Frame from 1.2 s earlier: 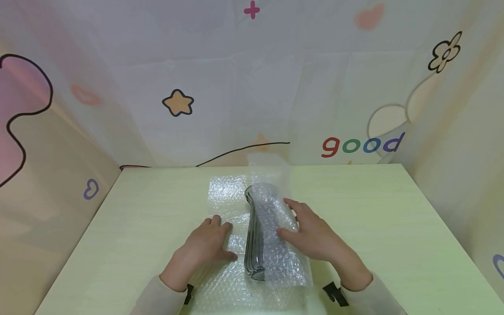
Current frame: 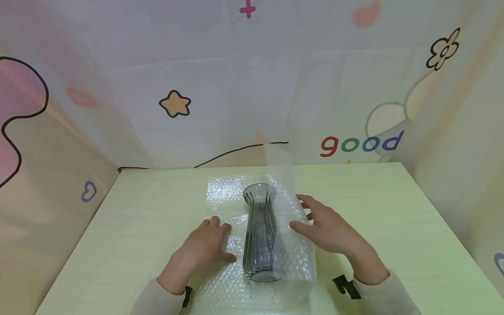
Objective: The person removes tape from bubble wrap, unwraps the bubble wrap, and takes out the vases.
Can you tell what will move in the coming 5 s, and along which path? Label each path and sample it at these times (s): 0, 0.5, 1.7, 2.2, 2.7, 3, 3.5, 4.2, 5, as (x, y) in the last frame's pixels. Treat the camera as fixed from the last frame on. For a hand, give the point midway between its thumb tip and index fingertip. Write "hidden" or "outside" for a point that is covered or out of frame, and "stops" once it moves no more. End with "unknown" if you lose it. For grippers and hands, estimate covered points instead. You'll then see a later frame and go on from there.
clear bubble wrap sheet: (262, 240) (264, 239) (268, 238) (270, 238) (271, 238) (272, 238) (274, 238) (276, 238) (278, 238)
right hand: (293, 205) (299, 203) (303, 201) (308, 203) (312, 205) (314, 208) (318, 211) (323, 215) (328, 217)

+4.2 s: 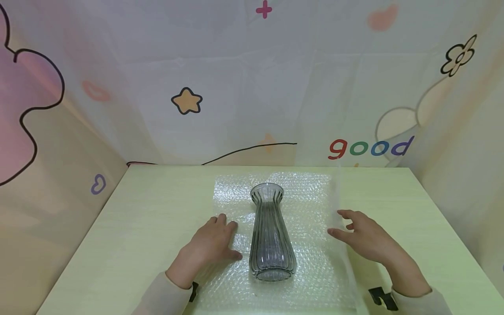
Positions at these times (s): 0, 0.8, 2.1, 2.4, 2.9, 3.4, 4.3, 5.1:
right hand: (330, 217) (335, 220) (341, 226) (343, 226) (345, 226) (349, 226) (362, 228) (365, 229)

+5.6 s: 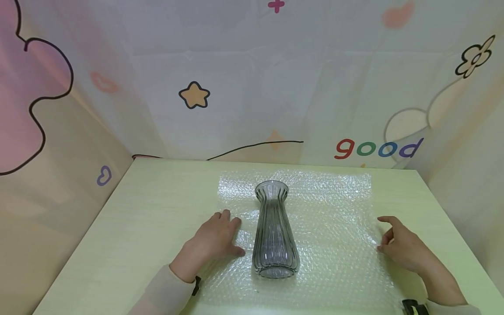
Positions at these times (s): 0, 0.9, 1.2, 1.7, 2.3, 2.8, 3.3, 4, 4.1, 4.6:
right hand: (372, 226) (360, 230) stops

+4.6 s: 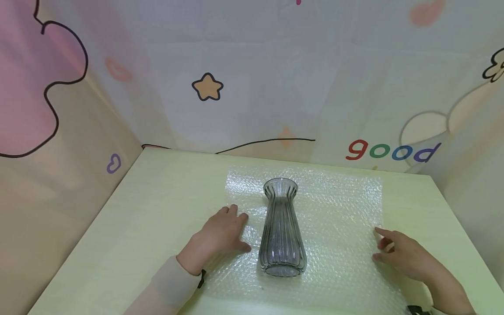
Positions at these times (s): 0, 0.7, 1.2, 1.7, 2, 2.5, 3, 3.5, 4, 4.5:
left hand: (250, 230) (250, 230) (250, 230) (250, 230) (250, 230) (250, 230) (250, 231) (251, 228) (256, 219) (272, 210)
right hand: (368, 235) (362, 229) (359, 228) (351, 229) (346, 228) (336, 226) (320, 223) (310, 219) (309, 219) (301, 216)

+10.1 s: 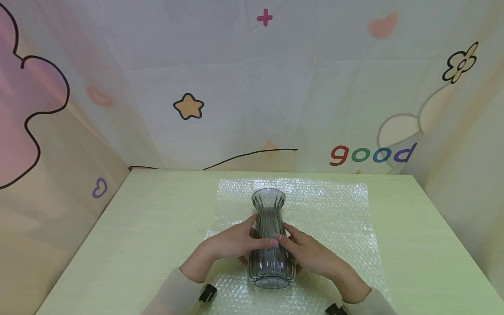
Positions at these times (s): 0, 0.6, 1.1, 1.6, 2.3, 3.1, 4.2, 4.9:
gray ribbed glass vase: (270, 239) (271, 238) (271, 236) (271, 232) (271, 229) (271, 226) (273, 218) (273, 215)
left hand: (272, 219) (272, 218) (272, 217) (270, 214) (268, 212) (268, 212) (271, 208) (271, 208)
right hand: (279, 223) (279, 223) (280, 222) (279, 218) (279, 216) (278, 214) (280, 211) (282, 210)

